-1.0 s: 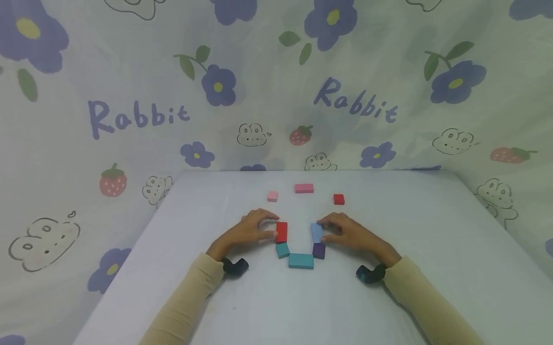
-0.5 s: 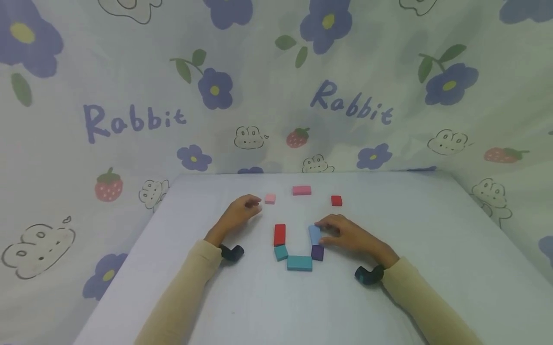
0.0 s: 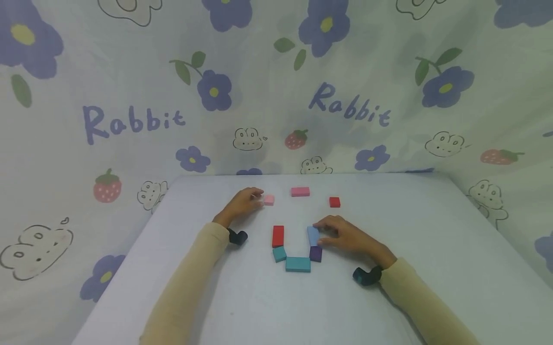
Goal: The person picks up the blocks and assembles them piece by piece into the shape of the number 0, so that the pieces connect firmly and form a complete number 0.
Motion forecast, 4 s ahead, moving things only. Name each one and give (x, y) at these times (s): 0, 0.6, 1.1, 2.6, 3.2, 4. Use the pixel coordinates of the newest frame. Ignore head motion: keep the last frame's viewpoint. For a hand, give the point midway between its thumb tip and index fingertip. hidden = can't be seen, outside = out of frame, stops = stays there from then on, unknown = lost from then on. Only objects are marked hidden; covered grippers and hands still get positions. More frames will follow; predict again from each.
small light pink cube: (269, 199) (269, 200) (268, 200) (281, 219) stops
left hand: (253, 199) (256, 200) (256, 202) (269, 218) stops

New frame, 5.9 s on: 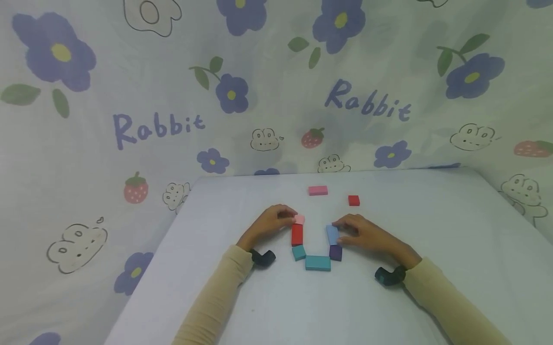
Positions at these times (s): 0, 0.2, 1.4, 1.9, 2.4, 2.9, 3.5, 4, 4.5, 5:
left hand: (288, 219) (288, 219) (287, 219) (286, 217) (286, 225) (287, 231) stops
right hand: (327, 236) (328, 236) (328, 236) (327, 236) (327, 236) (328, 235) (343, 212) (355, 200) stops

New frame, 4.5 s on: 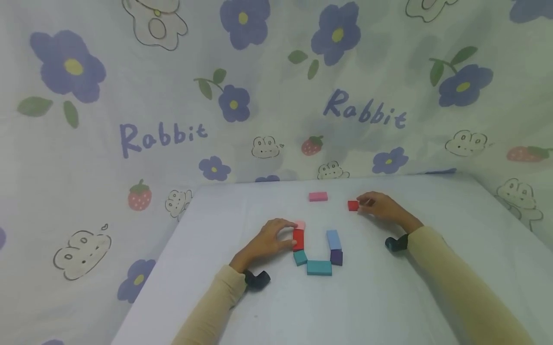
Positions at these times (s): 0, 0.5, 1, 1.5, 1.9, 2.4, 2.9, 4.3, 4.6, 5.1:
small red cube: (353, 205) (353, 206) (352, 205) (337, 210) (330, 219) (329, 224) stops
right hand: (351, 207) (351, 207) (347, 206) (334, 212) (326, 220) (325, 225) (324, 223) (322, 225) (322, 221) (321, 208)

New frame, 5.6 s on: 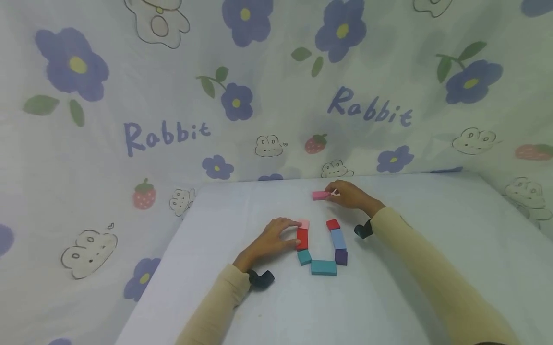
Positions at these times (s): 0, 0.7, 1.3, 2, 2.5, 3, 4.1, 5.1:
pink rectangular block: (321, 195) (321, 196) (321, 196) (317, 196) (315, 202) (317, 214) (317, 219) (316, 219)
right hand: (317, 198) (313, 194) (316, 196) (311, 198) (310, 205) (310, 216) stops

